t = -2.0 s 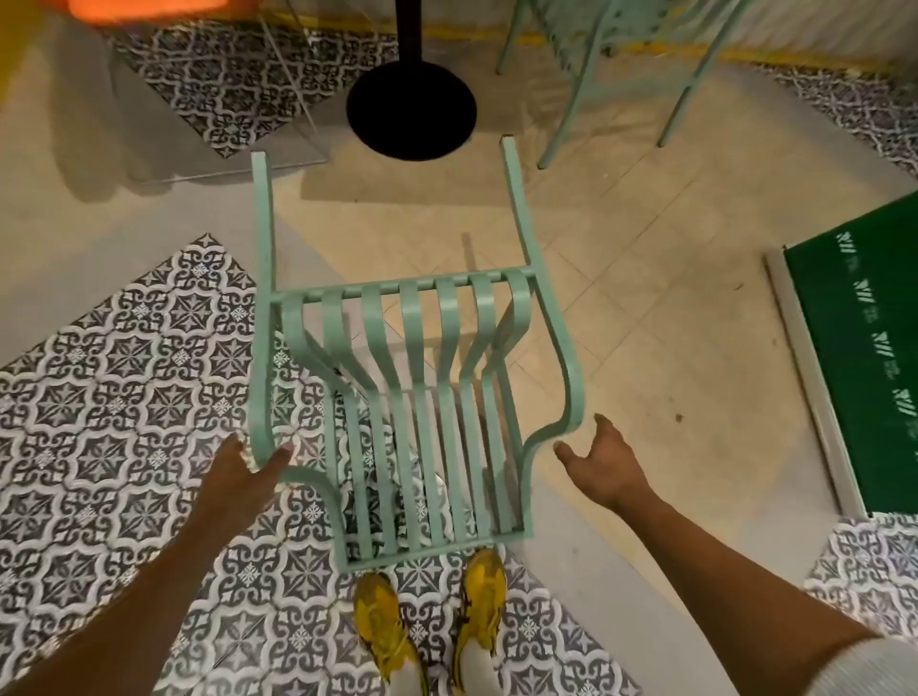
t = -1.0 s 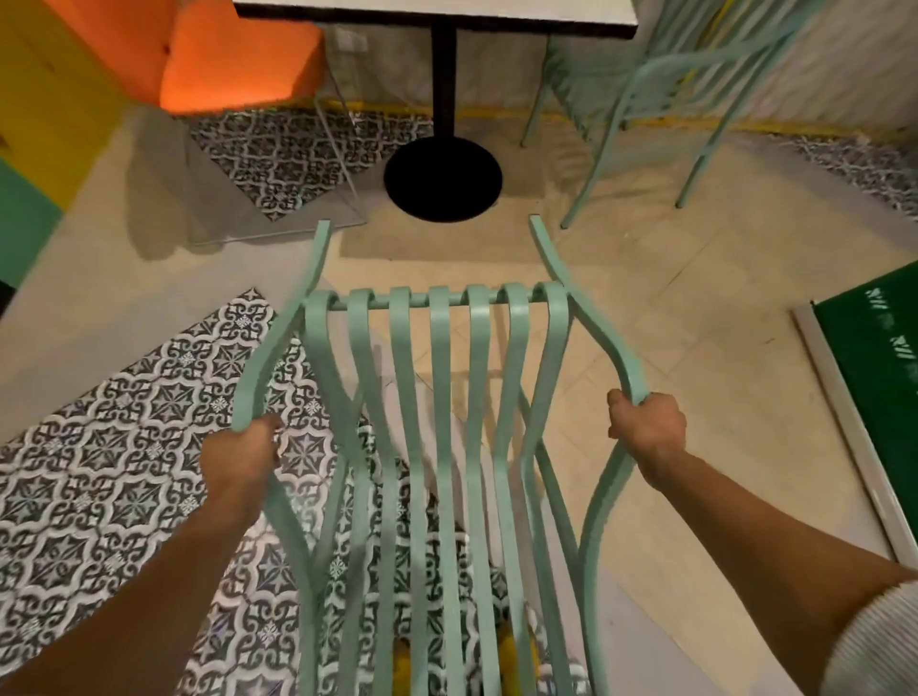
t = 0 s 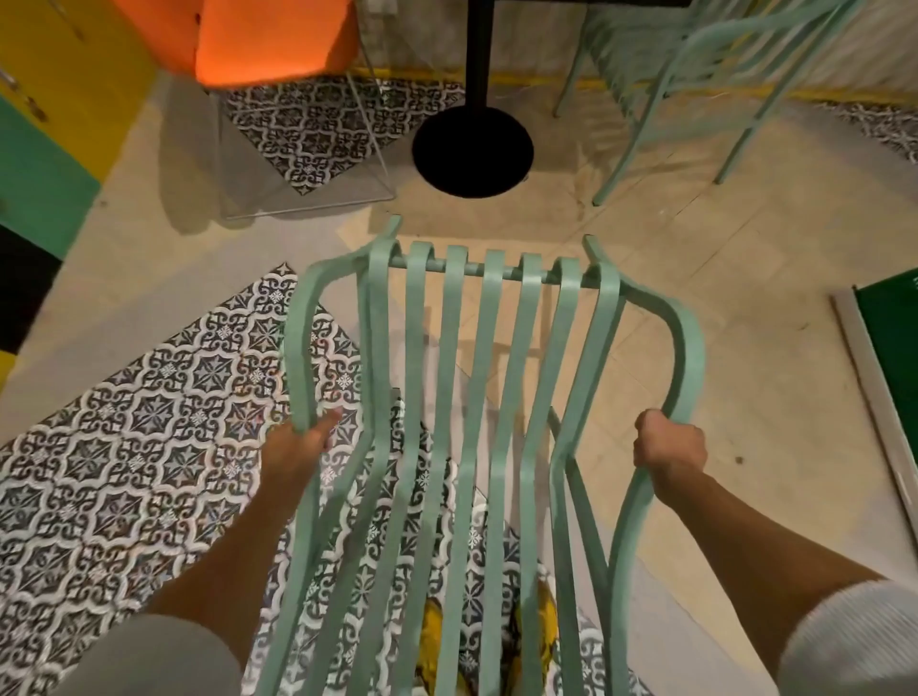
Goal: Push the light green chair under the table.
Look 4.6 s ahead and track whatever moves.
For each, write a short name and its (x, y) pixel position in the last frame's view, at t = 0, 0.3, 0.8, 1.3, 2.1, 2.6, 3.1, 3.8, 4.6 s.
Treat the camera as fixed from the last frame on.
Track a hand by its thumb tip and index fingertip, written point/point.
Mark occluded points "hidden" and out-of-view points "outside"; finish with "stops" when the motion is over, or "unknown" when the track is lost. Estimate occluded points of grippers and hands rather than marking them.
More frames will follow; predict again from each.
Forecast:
light green slatted metal armchair: (473, 452) (476, 453) (472, 457) (477, 448) (480, 455) (476, 496) (459, 500) (504, 345) (459, 196)
left hand: (339, 409)/(330, 442) (335, 448)/(321, 472) (330, 426)/(324, 454) (328, 429)/(315, 470) (316, 462)/(297, 438) (456, 673)/(408, 597) (378, 624)/(418, 567) (371, 450)/(408, 425) (355, 295)/(376, 286)
right hand: (645, 421)/(641, 439) (653, 397)/(647, 412) (634, 479)/(647, 514) (630, 467)/(644, 504) (641, 475)/(656, 459) (554, 632)/(585, 602) (556, 634)/(560, 580) (575, 473)/(557, 438) (532, 306)/(516, 293)

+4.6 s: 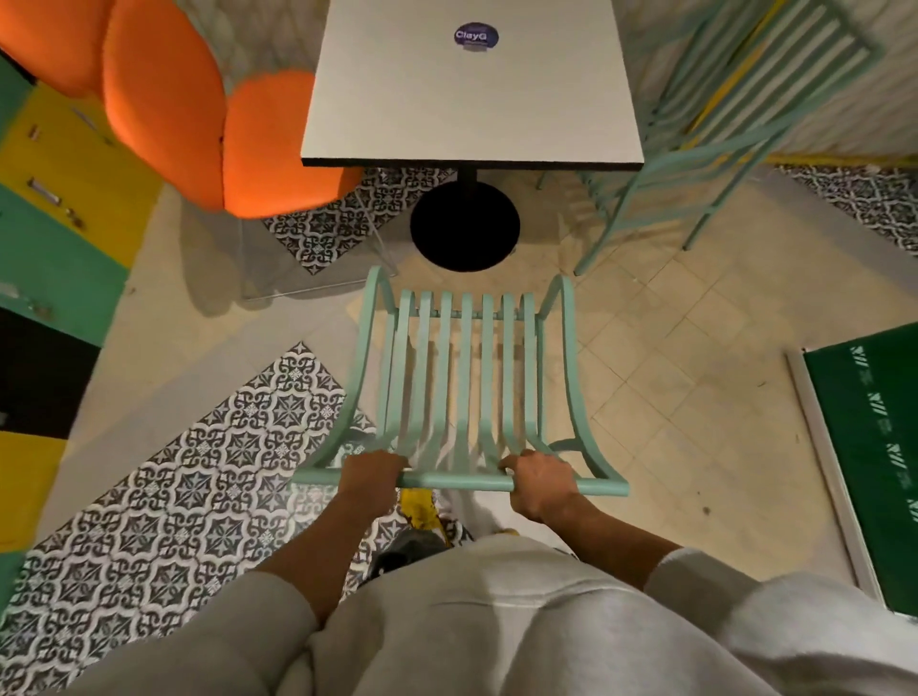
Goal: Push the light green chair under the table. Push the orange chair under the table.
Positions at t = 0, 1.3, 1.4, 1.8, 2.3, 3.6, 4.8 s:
light green slatted metal armchair: (462, 402) (469, 275) (470, 272) (470, 268) (439, 297) stops
orange padded chair: (241, 146) (241, 146) (241, 146) (241, 146) (241, 146) (241, 146) (253, 131)
left hand: (389, 475)/(402, 458) (409, 290)/(416, 285) (411, 288)/(419, 283) (416, 283)/(423, 278) (356, 223)/(311, 198) outside outside
right hand: (517, 485)/(506, 464) (522, 290)/(514, 287) (527, 289)/(517, 286) (512, 286)/(516, 279) (397, 210)/(421, 197) outside outside

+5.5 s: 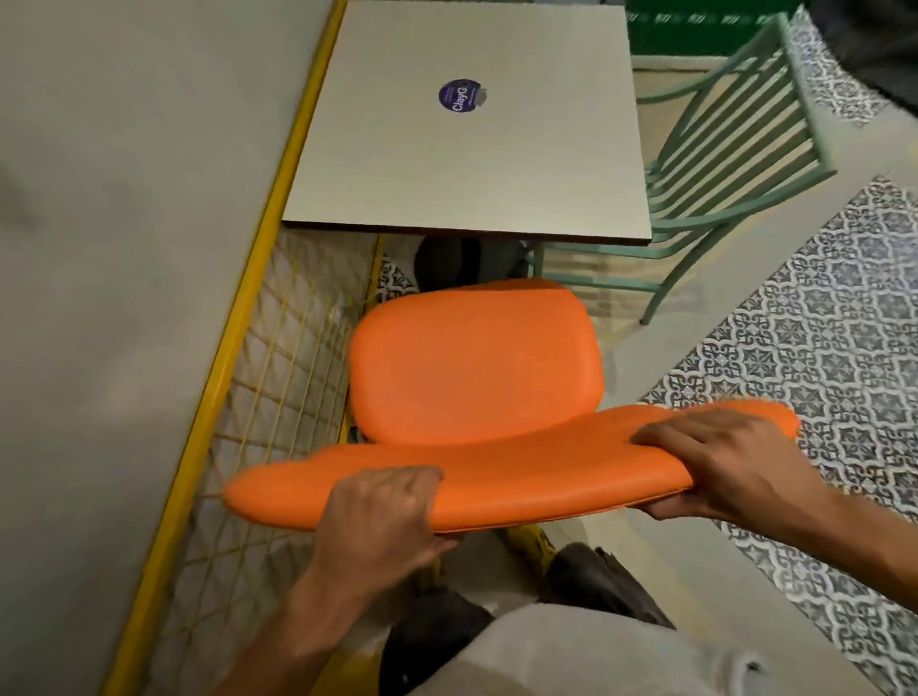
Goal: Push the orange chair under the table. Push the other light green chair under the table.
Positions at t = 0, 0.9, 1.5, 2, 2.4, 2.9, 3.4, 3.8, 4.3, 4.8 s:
orange padded chair: (480, 409) (422, 421) (425, 362) (424, 339) (423, 340) (424, 341) (474, 290) stops
left hand: (440, 562)/(426, 498) (295, 557)/(275, 502) (308, 458)/(282, 415) (314, 423)/(292, 373) (317, 431)/(302, 365) (383, 395)/(387, 304) (696, 366)/(660, 314) (850, 420)/(763, 369) outside/(885, 341) outside
right hand: (636, 501)/(639, 435) (470, 568)/(501, 506) (461, 478)/(496, 419) (450, 430)/(490, 376) (401, 432)/(467, 385) (439, 392)/(501, 337) (749, 400)/(769, 391) (889, 485)/(905, 490) outside outside

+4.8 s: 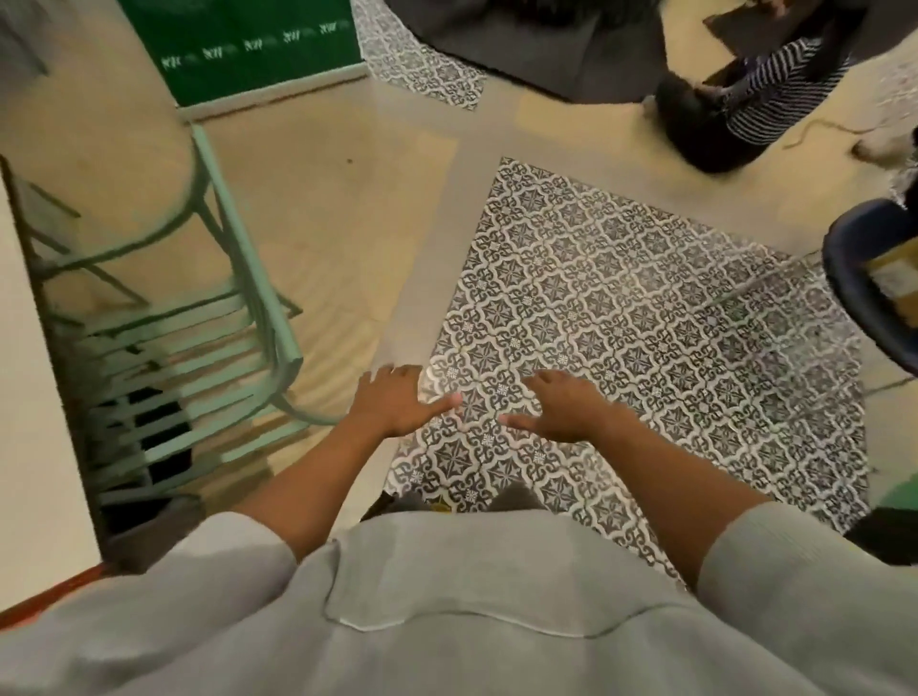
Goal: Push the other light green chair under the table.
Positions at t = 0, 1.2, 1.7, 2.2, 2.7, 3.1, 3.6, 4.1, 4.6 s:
left hand: (463, 396)/(420, 365) (148, 19)/(122, 85) outside/(38, 5) outside outside outside outside outside outside
right hand: (499, 417)/(523, 371) outside outside outside outside outside outside outside outside

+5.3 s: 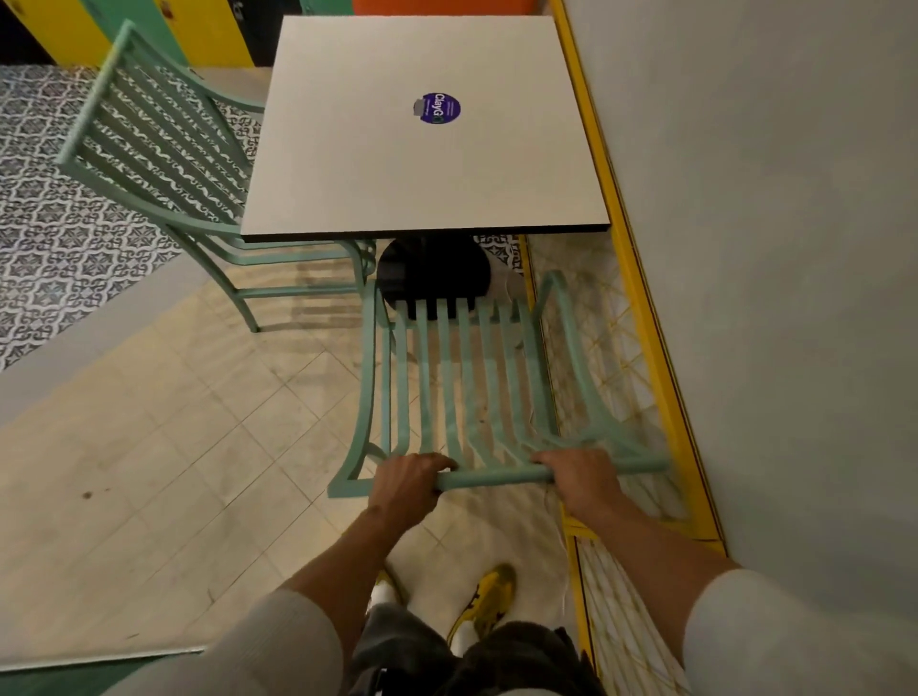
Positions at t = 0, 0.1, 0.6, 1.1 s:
light green slatted metal armchair: (470, 402) (468, 388) (466, 352) (468, 337)
left hand: (439, 474)/(453, 454) (443, 455)/(454, 436) (441, 406)/(447, 388) (451, 388)/(450, 372)
right hand: (550, 466)/(532, 446) (548, 449)/(533, 433) (540, 404)/(526, 392) (541, 396)/(525, 374)

